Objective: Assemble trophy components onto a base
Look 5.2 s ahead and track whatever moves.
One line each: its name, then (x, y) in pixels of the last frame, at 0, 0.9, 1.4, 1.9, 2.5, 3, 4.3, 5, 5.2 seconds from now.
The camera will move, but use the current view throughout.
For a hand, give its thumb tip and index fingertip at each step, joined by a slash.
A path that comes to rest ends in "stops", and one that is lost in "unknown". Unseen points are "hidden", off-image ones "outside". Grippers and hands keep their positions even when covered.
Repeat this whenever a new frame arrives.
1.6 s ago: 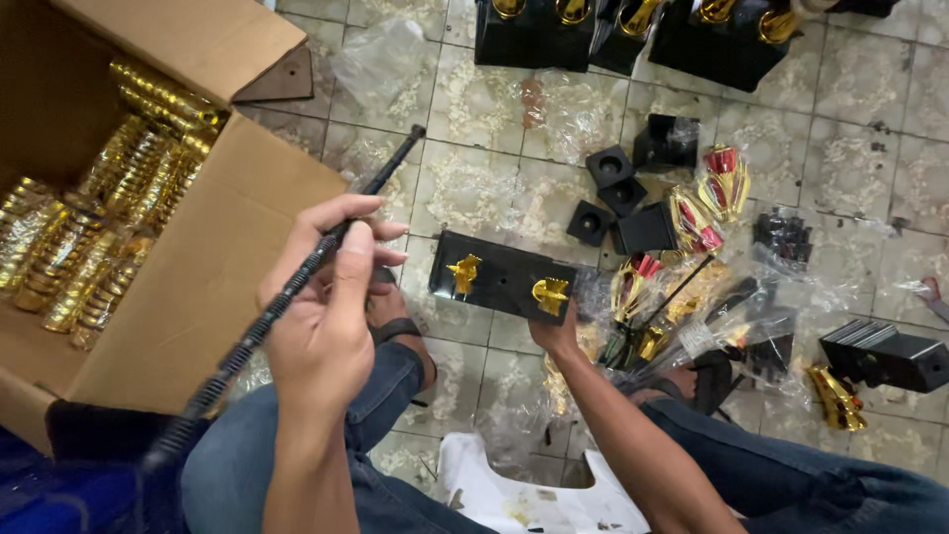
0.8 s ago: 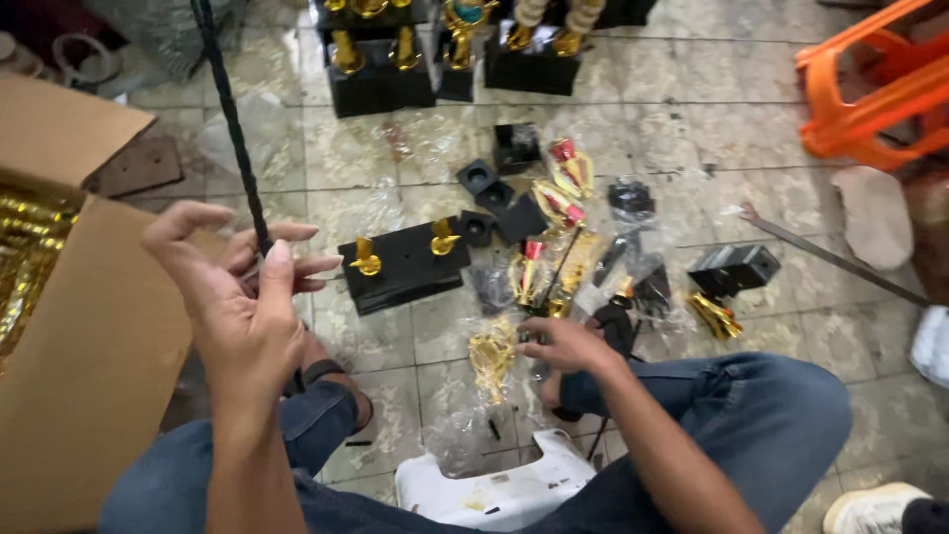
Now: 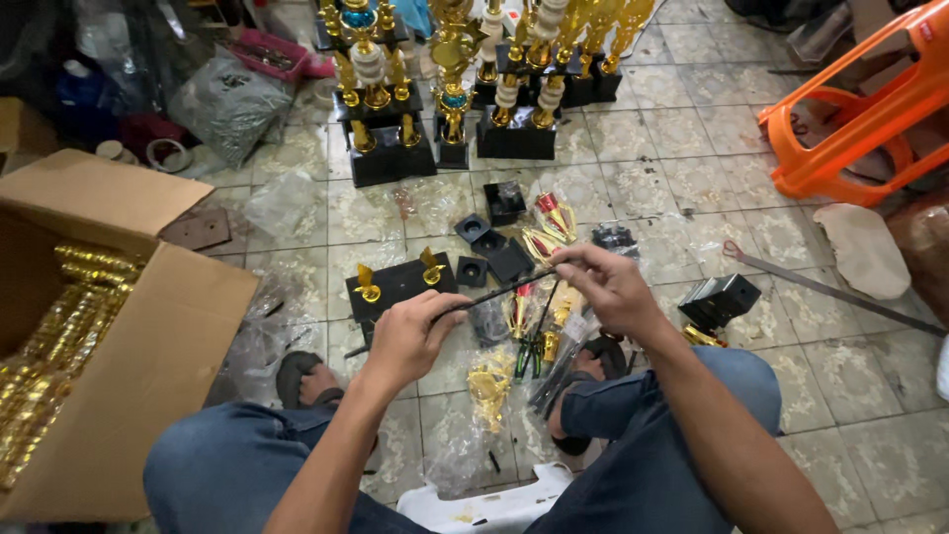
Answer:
black threaded rod: (457, 307) (475, 285) (360, 312) (365, 338) (476, 272) (497, 383) (382, 316) (435, 375) (427, 373)
gold star trophy topper: hidden hidden (564, 285) (564, 285) (573, 281) (487, 282) (392, 269) (444, 290) (430, 291)
large clear plastic bag: (566, 304) (566, 304) (566, 304) (573, 313) (576, 280) (486, 274) (391, 263) (447, 285) (427, 285)
left hand: (465, 321)/(471, 311) (457, 314)/(468, 302) (388, 328)/(395, 339) (391, 350)/(398, 360) (511, 294)/(493, 290) (499, 284)/(492, 292) (383, 276)/(379, 281) (455, 292)/(448, 301) (430, 290)/(432, 295)
right hand: (560, 279)/(550, 266) (524, 247)/(517, 236) (596, 292)/(590, 278) (575, 316)/(589, 294) (591, 257)/(582, 256) (502, 329)/(517, 294) (471, 314)/(475, 307) (522, 294)/(514, 290) (575, 360)/(563, 350)

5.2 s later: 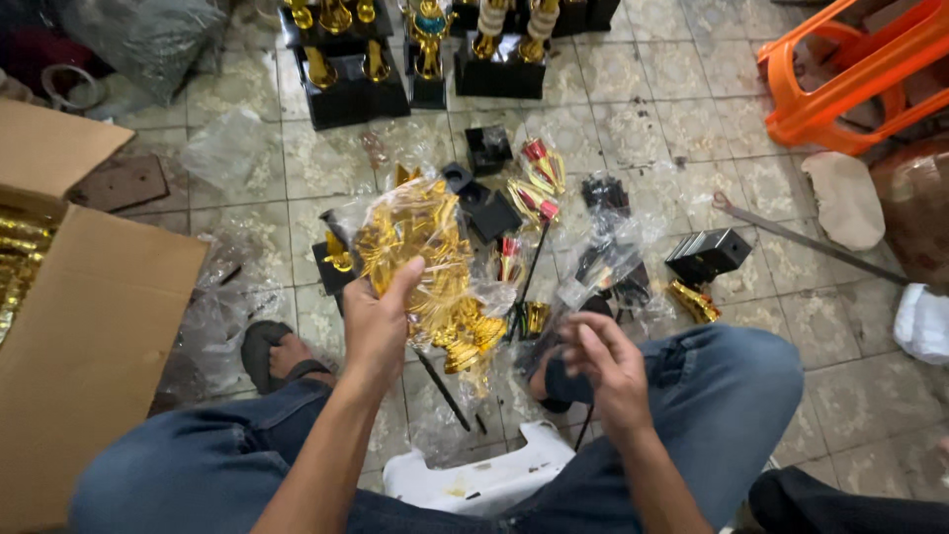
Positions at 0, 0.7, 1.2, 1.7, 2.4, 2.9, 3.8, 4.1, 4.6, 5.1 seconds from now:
black threaded rod: (423, 360) (475, 353) (296, 276) (382, 281) (380, 279) (376, 308) (421, 302) (410, 286) (451, 306) (441, 287)
gold star trophy topper: (423, 267) (446, 251) (417, 275) (435, 328) (454, 334) (494, 312) (565, 285) (580, 246) (409, 228) (270, 235)
large clear plastic bag: (415, 255) (446, 247) (366, 229) (410, 389) (432, 413) stops
left hand: (423, 266)/(424, 271) (451, 266)/(452, 283) (323, 238)/(332, 255) (409, 299)/(401, 283) (399, 291)/(395, 277) (409, 304)/(414, 296) (441, 322)/(420, 310) (434, 291)/(446, 312) (451, 257)/(478, 226) (314, 248)/(338, 212)
right hand: (582, 337)/(568, 325) (537, 259)/(538, 262) (507, 261)/(498, 255) (482, 287)/(473, 270) (487, 300)/(473, 280) (535, 290)/(528, 268) (599, 287)/(610, 295) (597, 270)/(624, 266) (492, 290)/(496, 272) (481, 316)/(468, 301)

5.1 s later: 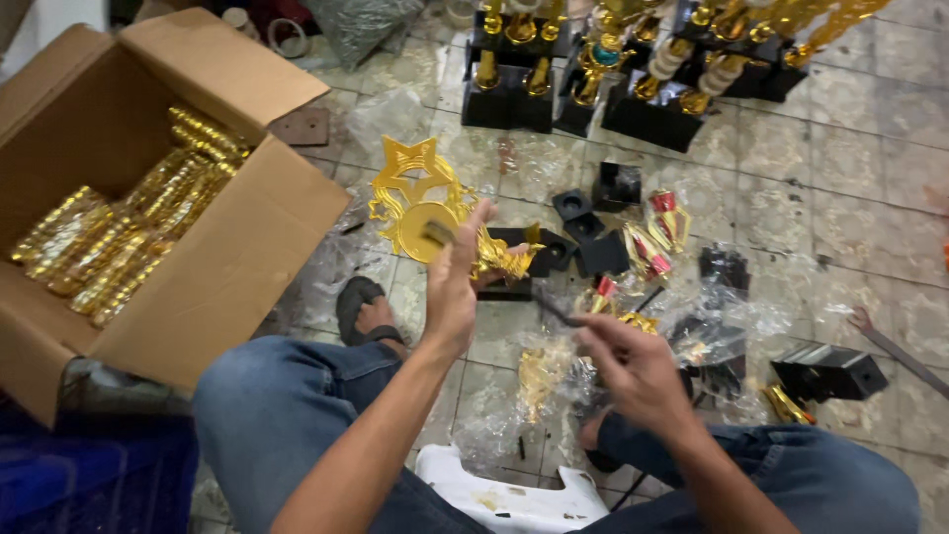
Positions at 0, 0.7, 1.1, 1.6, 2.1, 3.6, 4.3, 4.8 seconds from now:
black threaded rod: (552, 307) (581, 302) (575, 305) (560, 306) (564, 306) (550, 284) stops
gold star trophy topper: (427, 212) (392, 194) (383, 177) (381, 180) (392, 165) (346, 172) stops
left hand: (464, 236)/(486, 209) (470, 225)/(457, 204) (469, 225)/(464, 213) (476, 231)/(468, 214) (470, 224)/(439, 189) (421, 208)/(425, 205) stops
right hand: (583, 348)/(572, 329) (630, 346)/(632, 333) (623, 353)/(633, 342) (606, 366)/(617, 351) (608, 354)/(618, 344) (666, 330)/(660, 338) (671, 320)/(654, 358) (674, 313)/(656, 366)

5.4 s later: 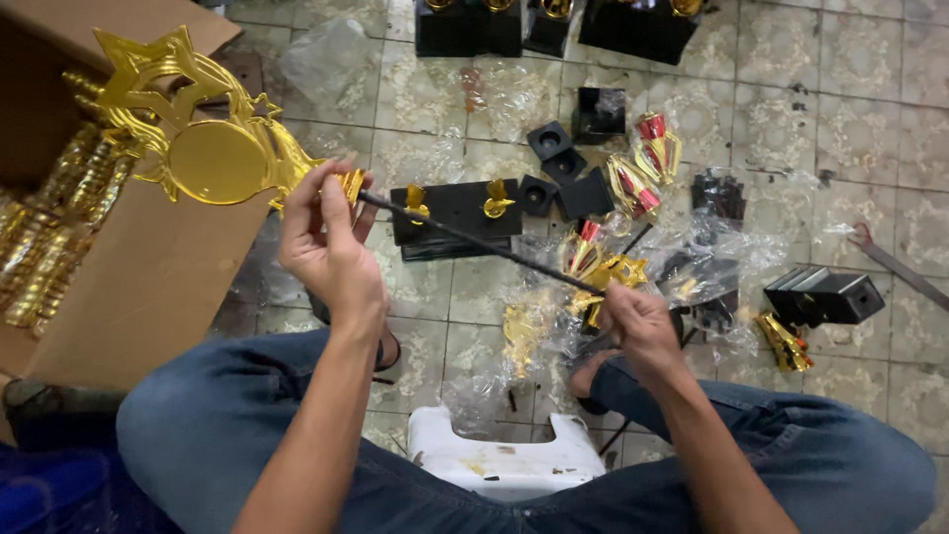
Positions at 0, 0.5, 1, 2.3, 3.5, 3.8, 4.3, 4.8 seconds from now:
black threaded rod: (486, 246) (513, 277) (500, 268) (557, 345) (541, 327) (528, 345) (559, 328) (523, 337)
gold star trophy topper: (208, 136) (292, 148) (322, 173) (478, 129) (455, 106) (538, 128) (452, 117) (475, 100)
red and gold trophy cup: (632, 184) (632, 184) (631, 180) (681, 229) (589, 251) (611, 274) (605, 248) (604, 271)
small clear plastic wrapper: (632, 184) (632, 184) (631, 180) (689, 212) (582, 233) (591, 241) (607, 226) (605, 239)
left hand: (331, 191)/(332, 173) (412, 218)/(434, 193) (424, 229)/(438, 228) (587, 264)/(582, 237) (565, 231)/(569, 229) (581, 275)/(580, 259) (560, 261)/(549, 255) (559, 222)/(556, 239)
right hand: (612, 287)/(602, 329) (643, 254)/(642, 262) (630, 227)/(647, 194) (728, 183)/(701, 207) (590, 255)/(601, 248) (607, 244)/(607, 232) (645, 211)/(635, 212) (627, 216)/(617, 215)

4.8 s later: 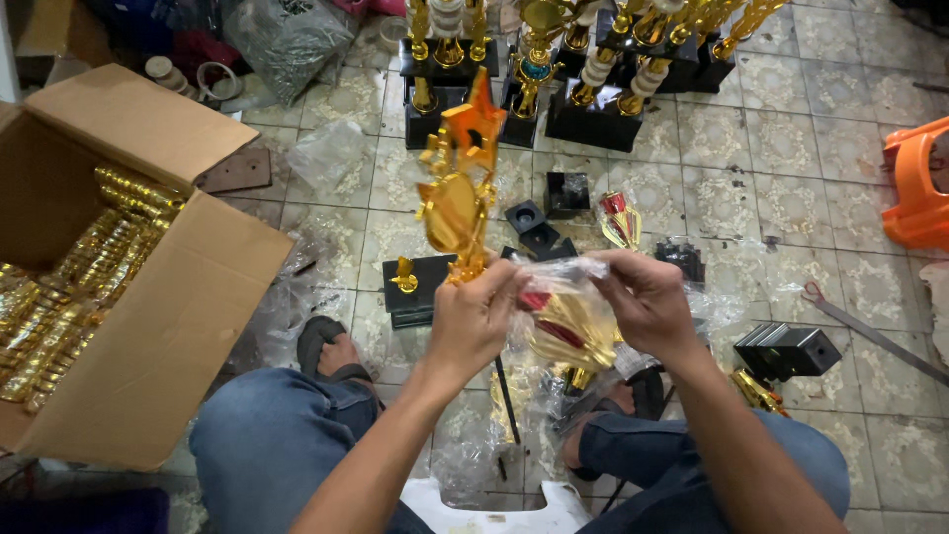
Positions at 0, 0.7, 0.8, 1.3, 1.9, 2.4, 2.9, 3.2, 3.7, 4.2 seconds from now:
black threaded rod: (504, 389) (506, 404) (516, 404) (495, 415) (471, 433) (478, 441) (492, 447) (505, 456) (520, 411) (510, 407)
gold star trophy topper: (457, 190) (447, 181) (414, 177) (495, 188) (536, 196) (550, 202) (573, 229) (597, 242) (466, 192) (362, 185)
red and gold trophy cup: (565, 323) (537, 316) (528, 305) (542, 317) (558, 318) (493, 290) (523, 281) (529, 290) (553, 329) (584, 298)
small clear plastic wrapper: (564, 297) (531, 295) (528, 295) (536, 313) (562, 307) hidden hidden hidden (617, 327) (516, 255)
left hand: (530, 285)/(529, 300) (533, 278)/(520, 292) (510, 261)/(505, 285) (546, 291)/(536, 301) (557, 312)/(545, 312) (568, 320)/(556, 320) (586, 340)/(575, 337) (602, 353)/(595, 349) (549, 290)/(553, 270) (455, 234)/(468, 265)
right hand: (587, 279)/(579, 278) (535, 318)/(545, 318) (549, 326)/(563, 329) (547, 320)/(519, 308) (531, 339)/(547, 349) (534, 354)/(535, 349) (536, 355)/(535, 342) (521, 358)/(522, 325) (557, 353)/(563, 288) (588, 319)/(621, 250)

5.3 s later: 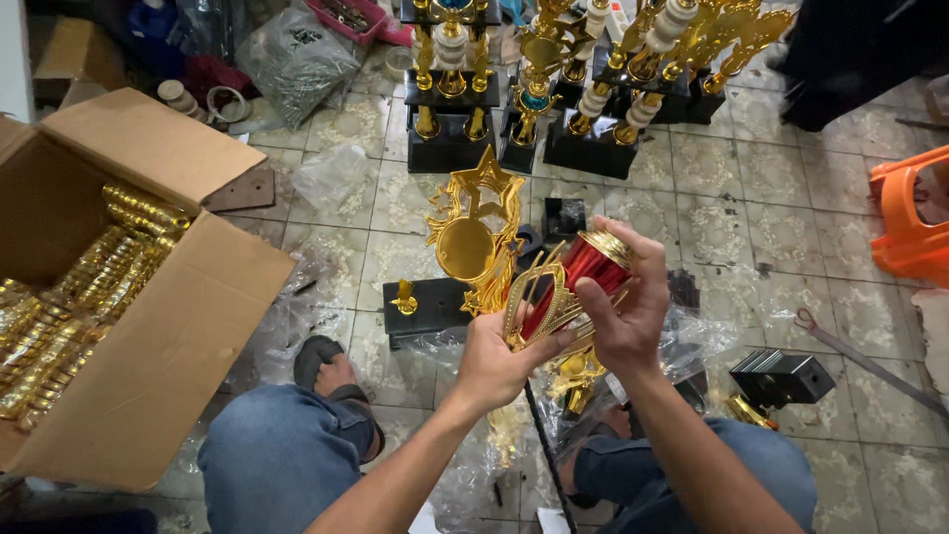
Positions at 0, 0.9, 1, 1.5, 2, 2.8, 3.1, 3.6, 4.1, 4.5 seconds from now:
black threaded rod: (543, 438) (538, 443) (537, 444) (520, 374) (374, 315) (445, 339) (441, 328) (513, 374) (574, 414) (585, 438)
gold star trophy topper: (474, 233) (464, 239) (465, 235) (369, 196) (33, 277) (206, 243) (199, 243) (416, 232) (340, 239) (329, 268)
red and gold trophy cup: (571, 289) (559, 288) (560, 286) (610, 260) (576, 347) (537, 361) (535, 362) (519, 378) (488, 338) (492, 366)
left hand: (582, 344)/(554, 349) (575, 330)/(536, 360) (579, 329)/(536, 358) (483, 274)/(486, 283) (94, 282)/(190, 253) (334, 351)/(404, 276) (317, 337)/(395, 280) (496, 352)/(529, 302) (507, 341)/(478, 290) (517, 393)/(481, 322)
right hand: (577, 294)/(609, 239) (582, 277)/(598, 235) (586, 275)/(600, 233) (589, 272)/(654, 208) (572, 391)/(597, 336) (529, 401)/(519, 353) (532, 405)/(516, 353) (500, 419)/(504, 329) (494, 387)/(497, 315) (488, 403)/(520, 400)

